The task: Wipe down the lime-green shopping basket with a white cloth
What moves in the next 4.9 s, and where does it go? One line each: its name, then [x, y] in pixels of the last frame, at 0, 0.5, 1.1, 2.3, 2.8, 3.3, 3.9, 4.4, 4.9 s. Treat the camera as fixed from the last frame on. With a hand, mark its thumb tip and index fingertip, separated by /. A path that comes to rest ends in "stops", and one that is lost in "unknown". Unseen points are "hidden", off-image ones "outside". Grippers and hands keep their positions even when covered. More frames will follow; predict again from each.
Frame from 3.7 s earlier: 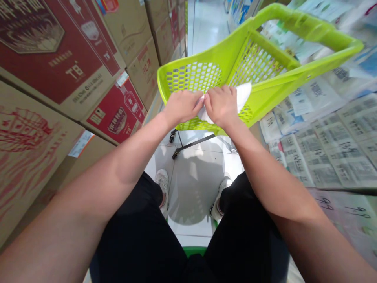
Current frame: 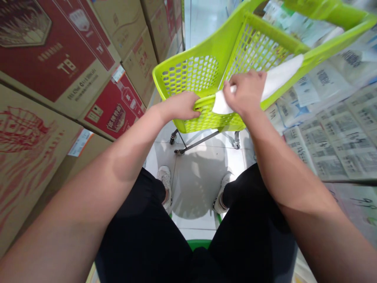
white cloth: [256, 85] [271, 77] [267, 79] [232, 96] [237, 95] [258, 86] [236, 96] [236, 97] [253, 89]
right hand: [223, 83]/[227, 89] [239, 76]/[237, 82] [235, 77]/[233, 84] [196, 102]/[206, 100] [210, 94]/[213, 97] [227, 84]/[226, 90] [211, 96]/[214, 97] [213, 95]/[213, 96] [227, 85]/[227, 90]

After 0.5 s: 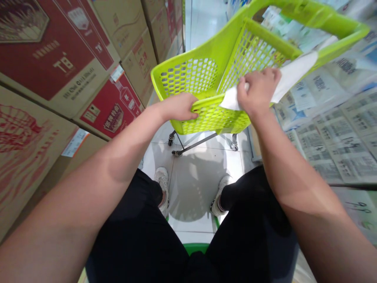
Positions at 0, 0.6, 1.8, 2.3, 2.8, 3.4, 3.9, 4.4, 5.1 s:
white cloth: [271, 82] [267, 84] [232, 99] [237, 98] [257, 90] [236, 99] [236, 100] [252, 92] [260, 91]
left hand: [196, 117]/[197, 114] [195, 118]/[197, 116] [191, 117]/[193, 116] [191, 118]/[194, 116] [192, 119]/[195, 115] [193, 119]/[194, 115] [193, 118]/[194, 115] [192, 117]/[191, 113] [183, 107]/[177, 95]
right hand: [240, 80]/[237, 86] [235, 81]/[233, 88] [196, 104]/[206, 102] [211, 97]/[213, 100] [227, 87]/[226, 93] [211, 99]/[214, 100] [213, 98]/[213, 99] [228, 88]/[227, 93] [243, 85]/[245, 81]

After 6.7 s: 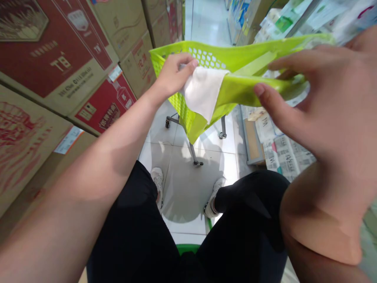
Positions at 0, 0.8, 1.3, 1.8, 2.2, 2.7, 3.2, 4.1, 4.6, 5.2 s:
lime-green shopping cart: [219, 88] [208, 94] [208, 98] [208, 98] [214, 107] [207, 88] [200, 80] [221, 92] [217, 90] [216, 88]
white cloth: [203, 90] [154, 63] [196, 58] [257, 49] [255, 76] [269, 77] [283, 81] [298, 100] [266, 62] [244, 117]
left hand: [195, 63]/[195, 67] [177, 16]/[172, 30] unknown

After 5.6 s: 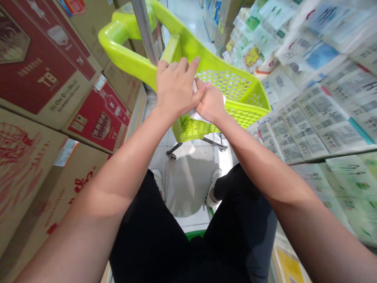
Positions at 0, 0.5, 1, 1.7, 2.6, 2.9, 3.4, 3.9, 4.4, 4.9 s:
lime-green shopping cart: [203, 79] [197, 81] [189, 81] [191, 79] [195, 80] [194, 78] [195, 82] [188, 83] stops
white cloth: [203, 107] [210, 104] [211, 105] [192, 101] [202, 105] [206, 104] [202, 101] [201, 103] [206, 97] [200, 105]
left hand: [209, 85]/[202, 61] [201, 85]/[195, 77] [185, 82]/[187, 78] [182, 78]/[177, 86] [186, 83]/[187, 83] [183, 81]/[185, 80] [178, 83]/[179, 82] [176, 83]/[175, 81] [182, 86]/[175, 86] [179, 77]/[170, 76]
right hand: [186, 91]/[192, 89] [202, 105]/[213, 97] [214, 98]/[219, 106] [185, 89]/[195, 96] [212, 94]/[219, 104] [220, 94]/[224, 96] [220, 91]/[222, 94] [217, 100]/[217, 92] [231, 80]/[242, 69] [187, 93]/[194, 102]

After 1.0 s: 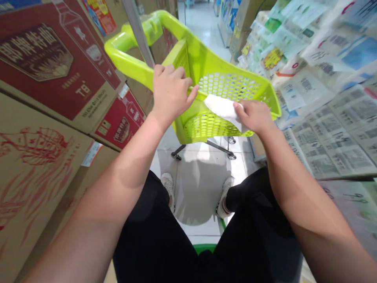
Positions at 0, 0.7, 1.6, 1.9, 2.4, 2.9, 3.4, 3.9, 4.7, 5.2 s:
lime-green shopping cart: [205, 86] [207, 85] [212, 86] [211, 84] [211, 88] [205, 89] [204, 88] [202, 89] [209, 91] [215, 87]
white cloth: [227, 110] [207, 107] [218, 111] [222, 110] [218, 107] [217, 108] [222, 103] [216, 111] [236, 116] [230, 109]
left hand: [202, 88]/[203, 84] [199, 85]/[193, 92] [203, 89]/[203, 89] [200, 87]/[202, 86] [194, 89]/[195, 88] [192, 90]/[192, 87] [198, 93]/[191, 92] [195, 84]/[186, 83] [201, 84]/[194, 82] [211, 88]/[203, 86]
right hand: [231, 104]/[235, 111] [201, 95]/[210, 102] [228, 99]/[235, 109] [237, 99]/[241, 101] [237, 96]/[239, 99] [233, 105]/[234, 97] [250, 85]/[263, 73] [203, 99]/[209, 108] [221, 102]/[229, 112] [220, 92]/[222, 103]

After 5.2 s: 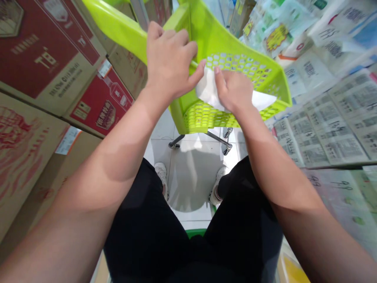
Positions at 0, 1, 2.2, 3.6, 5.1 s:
lime-green shopping cart: [211, 63] [210, 60] [208, 60] [215, 61] [196, 56]
white cloth: [227, 91] [236, 89] [208, 87] [216, 91] [212, 90]
left hand: [206, 62]/[196, 61] [214, 72]/[205, 56] [211, 78]/[208, 54] [207, 56]/[196, 24] unknown
right hand: [217, 69]/[219, 85] [213, 75]/[210, 70] [208, 70]/[208, 74] [213, 76]/[218, 84] [222, 86]/[227, 91]

